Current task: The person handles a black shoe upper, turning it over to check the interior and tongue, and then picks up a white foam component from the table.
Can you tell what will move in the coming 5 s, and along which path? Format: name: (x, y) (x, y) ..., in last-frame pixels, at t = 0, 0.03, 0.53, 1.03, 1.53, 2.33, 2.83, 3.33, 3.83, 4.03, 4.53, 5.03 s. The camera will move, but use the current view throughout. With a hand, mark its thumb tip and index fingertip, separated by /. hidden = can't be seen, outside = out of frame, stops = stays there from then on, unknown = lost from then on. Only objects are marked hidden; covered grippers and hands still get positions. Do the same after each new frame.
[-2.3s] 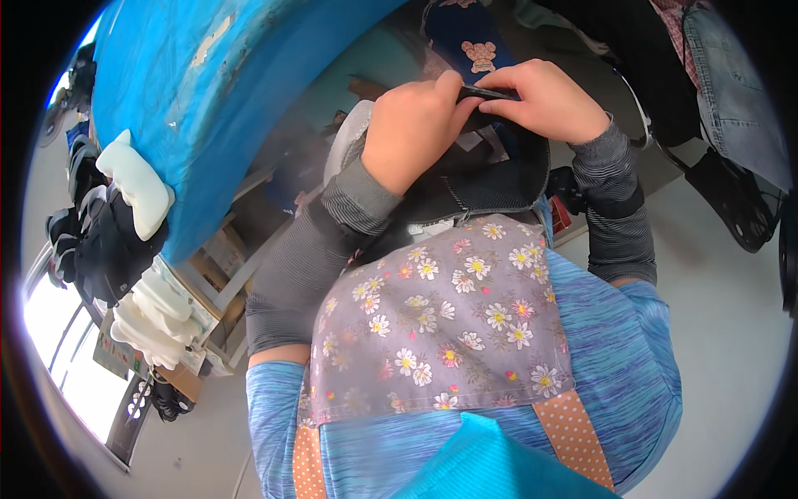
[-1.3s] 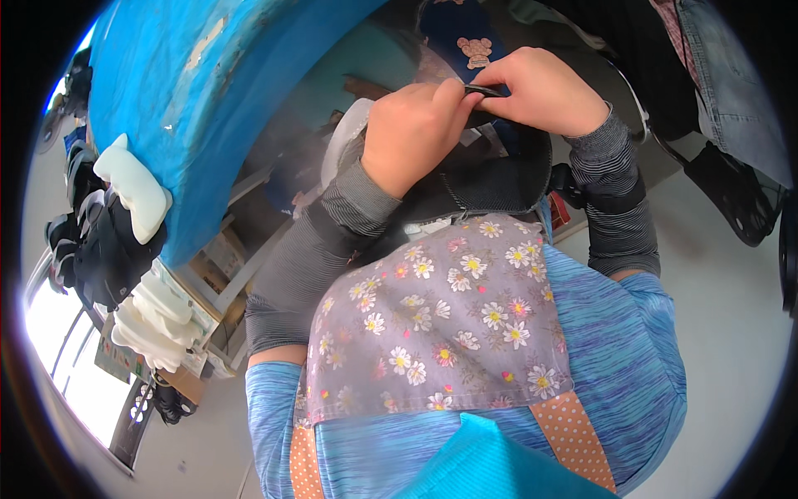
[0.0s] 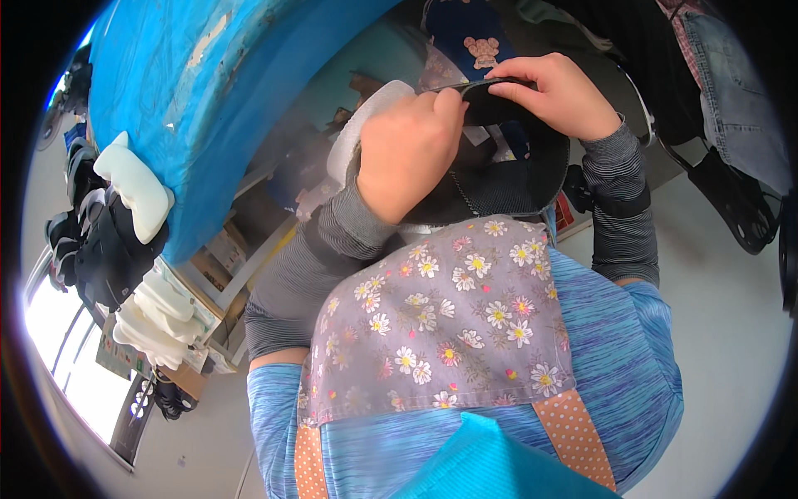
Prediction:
black shoe upper with white edging: (474, 156) (474, 156) (478, 157) (474, 158) (468, 156) (460, 156) (459, 164) (460, 148) (241, 88) (331, 37) (176, 133) (169, 263)
left hand: (466, 112)/(445, 118) (467, 111)/(444, 117) (469, 125)/(444, 132) (452, 104)/(429, 109) (452, 104)/(447, 92) (393, 121)/(370, 127) (414, 140)/(390, 148) (399, 141)/(361, 148) (165, 78)/(200, 16) (196, 60)/(229, 9) (190, 96)/(230, 40) (153, 182)/(176, 109)
right hand: (499, 90)/(495, 80) (499, 90)/(495, 80) (501, 88)/(481, 76) (504, 93)/(482, 83) (474, 100)/(463, 82) (460, 97)/(468, 88) (446, 119)/(456, 103) (468, 92)/(479, 76) outside outside (245, 49)/(265, 39) (252, 143)/(252, 78)

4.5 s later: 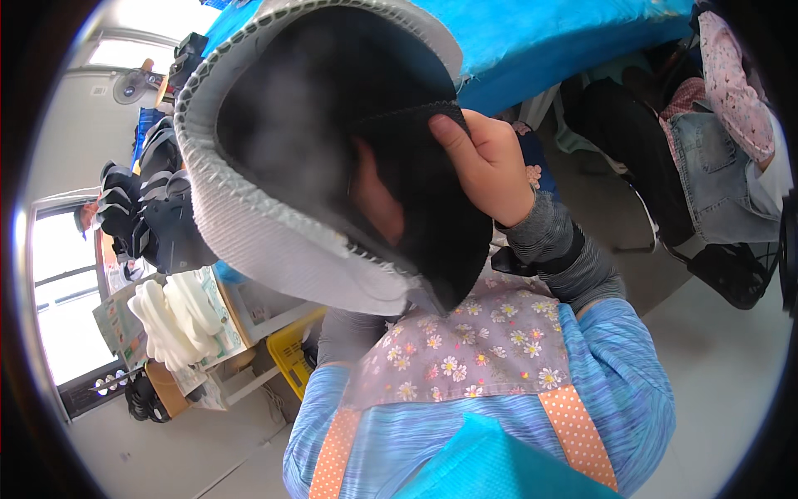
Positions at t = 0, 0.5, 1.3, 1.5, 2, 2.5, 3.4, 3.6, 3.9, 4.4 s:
black shoe upper with white edging: (337, 156) (288, 240) (359, 277) (324, 279) (327, 295) (489, 197) (515, 214) (514, 212) (512, 216) (517, 207)
left hand: (350, 139)/(379, 116) (310, 176)/(338, 141) (291, 176)/(325, 147) (300, 179)/(336, 152) (316, 172)/(339, 153) (422, 199)/(427, 159) (468, 227)/(453, 219) (473, 191)/(448, 206) (478, 233)/(458, 224) (474, 215)/(450, 203)
right hand: (426, 128)/(425, 127) (397, 185)/(409, 147) (392, 203)/(406, 162) (370, 197)/(395, 160) (375, 193)/(403, 150) (417, 124)/(434, 84) (452, 156)/(452, 155) (439, 149)/(448, 129) (462, 140)/(452, 153) (487, 159)/(477, 159)

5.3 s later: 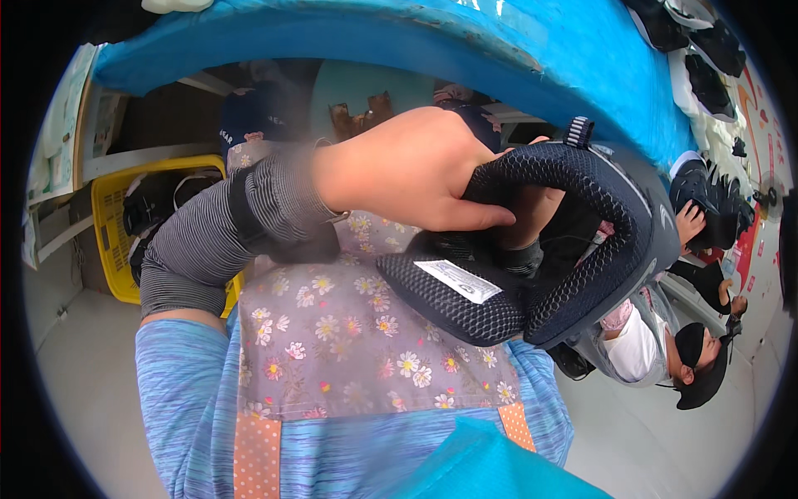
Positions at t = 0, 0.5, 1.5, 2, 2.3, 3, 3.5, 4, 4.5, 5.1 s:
black shoe upper with white edging: (567, 249) (574, 255) (564, 248) (544, 226) (555, 208) (553, 210) (538, 213) (564, 235) (542, 258) (540, 220)
left hand: (498, 218)/(477, 194) (505, 229)/(469, 197) (505, 198)/(483, 196) (486, 166)/(452, 157) (508, 221)/(477, 182) (529, 172)/(467, 180) (482, 194)/(476, 167) (508, 195)/(487, 162) (480, 145)/(500, 108) (492, 127)/(509, 88)
right hand: (528, 179)/(512, 159) (510, 166)/(497, 136) (452, 205)/(460, 131) (546, 140)/(544, 97) (539, 115)/(512, 110) (571, 198)/(543, 156) (549, 162)/(522, 113) (565, 169)/(556, 127) (592, 255)/(598, 208) (537, 143)/(539, 102)

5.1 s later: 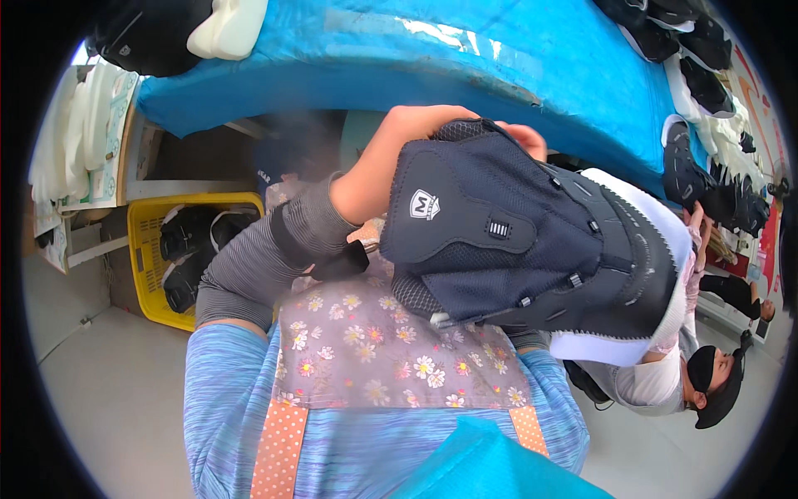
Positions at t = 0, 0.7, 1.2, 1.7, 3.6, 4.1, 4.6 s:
black shoe upper with white edging: (530, 243) (515, 162) (572, 197) (538, 139) (471, 237) (467, 231) (477, 230)
left hand: (477, 169)/(489, 134) (430, 120)/(433, 86) (493, 235)/(500, 180) (506, 215)/(494, 185) (456, 286)/(446, 261) (458, 260)/(448, 242) (460, 246)/(453, 234)
right hand: (523, 177)/(522, 140) (482, 183)/(485, 157) (527, 160)/(526, 144) (585, 171)/(581, 165) (487, 299)/(455, 271) (462, 259)/(447, 249) (464, 254)/(467, 236)

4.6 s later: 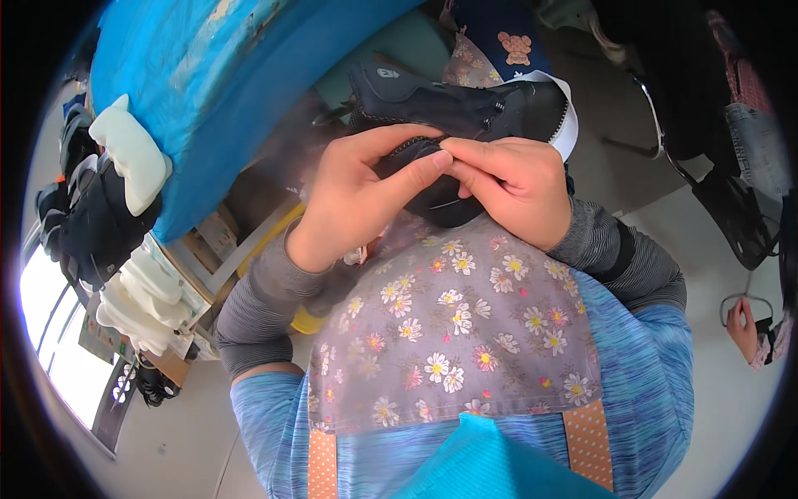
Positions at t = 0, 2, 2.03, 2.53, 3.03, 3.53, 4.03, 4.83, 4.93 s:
black shoe upper with white edging: (455, 125) outside outside outside (524, 18) (562, 128) (509, 90) (469, 93) (427, 66)
left hand: (438, 165)/(433, 146) (386, 143)/(351, 126) (386, 142)/(351, 128) (392, 181)/(331, 157) (160, 176)/(108, 164) (263, 361)/(268, 290) (230, 300)/(142, 289) (237, 235)/(178, 169) (203, 188)/(182, 128)
right hand: (455, 168)/(441, 145) (618, 78)/outside (618, 79)/outside (667, 76)/outside (680, 55)/outside (648, 91)/(621, 42) (609, 83)/(582, 37) (568, 73)/(552, 32) (549, 69)/(534, 25)

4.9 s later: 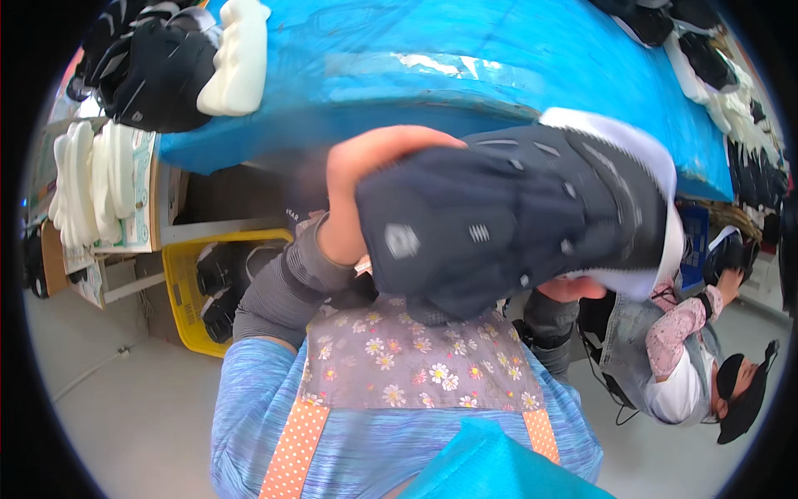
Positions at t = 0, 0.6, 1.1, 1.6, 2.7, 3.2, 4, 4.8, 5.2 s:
black shoe upper with white edging: (517, 212) (447, 131) (350, 136) (403, 110) (414, 125) (231, 73) (122, 95) (115, 76) (140, 86)
left hand: (441, 182)/(449, 145) (441, 130)/(438, 120) (416, 138)/(410, 121) (395, 117)/(412, 111) (405, 163)/(416, 114) (173, 108)/(196, 78) (117, 127)/(116, 112) (92, 74)/(93, 64) (98, 65)/(101, 51)
right hand: (544, 239)/(548, 213) (524, 133)/(505, 128) (471, 175)/(479, 154) (487, 170)/(487, 158) (459, 146)/(436, 170) (314, 27)/(293, 15) (149, 42)/(151, 65) (105, 58)/(134, 11) (122, 33)/(145, 4)

